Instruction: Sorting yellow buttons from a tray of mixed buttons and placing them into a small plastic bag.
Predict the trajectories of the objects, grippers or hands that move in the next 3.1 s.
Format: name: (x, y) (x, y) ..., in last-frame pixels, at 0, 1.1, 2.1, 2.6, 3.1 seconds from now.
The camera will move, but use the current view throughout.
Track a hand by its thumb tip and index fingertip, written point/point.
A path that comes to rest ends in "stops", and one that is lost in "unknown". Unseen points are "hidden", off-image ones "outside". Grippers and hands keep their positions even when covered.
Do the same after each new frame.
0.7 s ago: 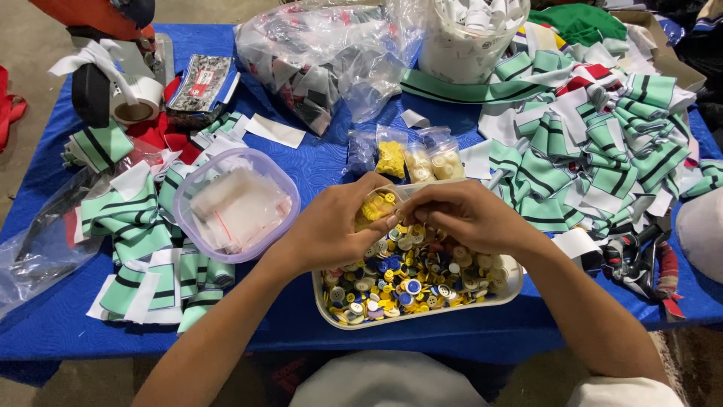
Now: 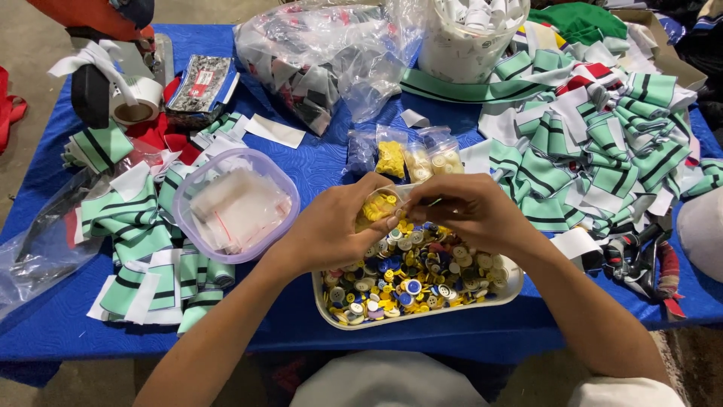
small clear plastic bag of yellow buttons: (381, 207) (384, 224) (384, 224) (386, 221) (384, 211)
left hand: (395, 224)/(396, 197) (400, 245)/(401, 221) (397, 243)/(404, 216) (396, 241)/(405, 212) (398, 230)/(404, 205)
right hand: (423, 214)/(403, 203) (421, 219)/(410, 215) (426, 208)/(411, 204) (433, 189)/(411, 185) (418, 240)/(413, 244)

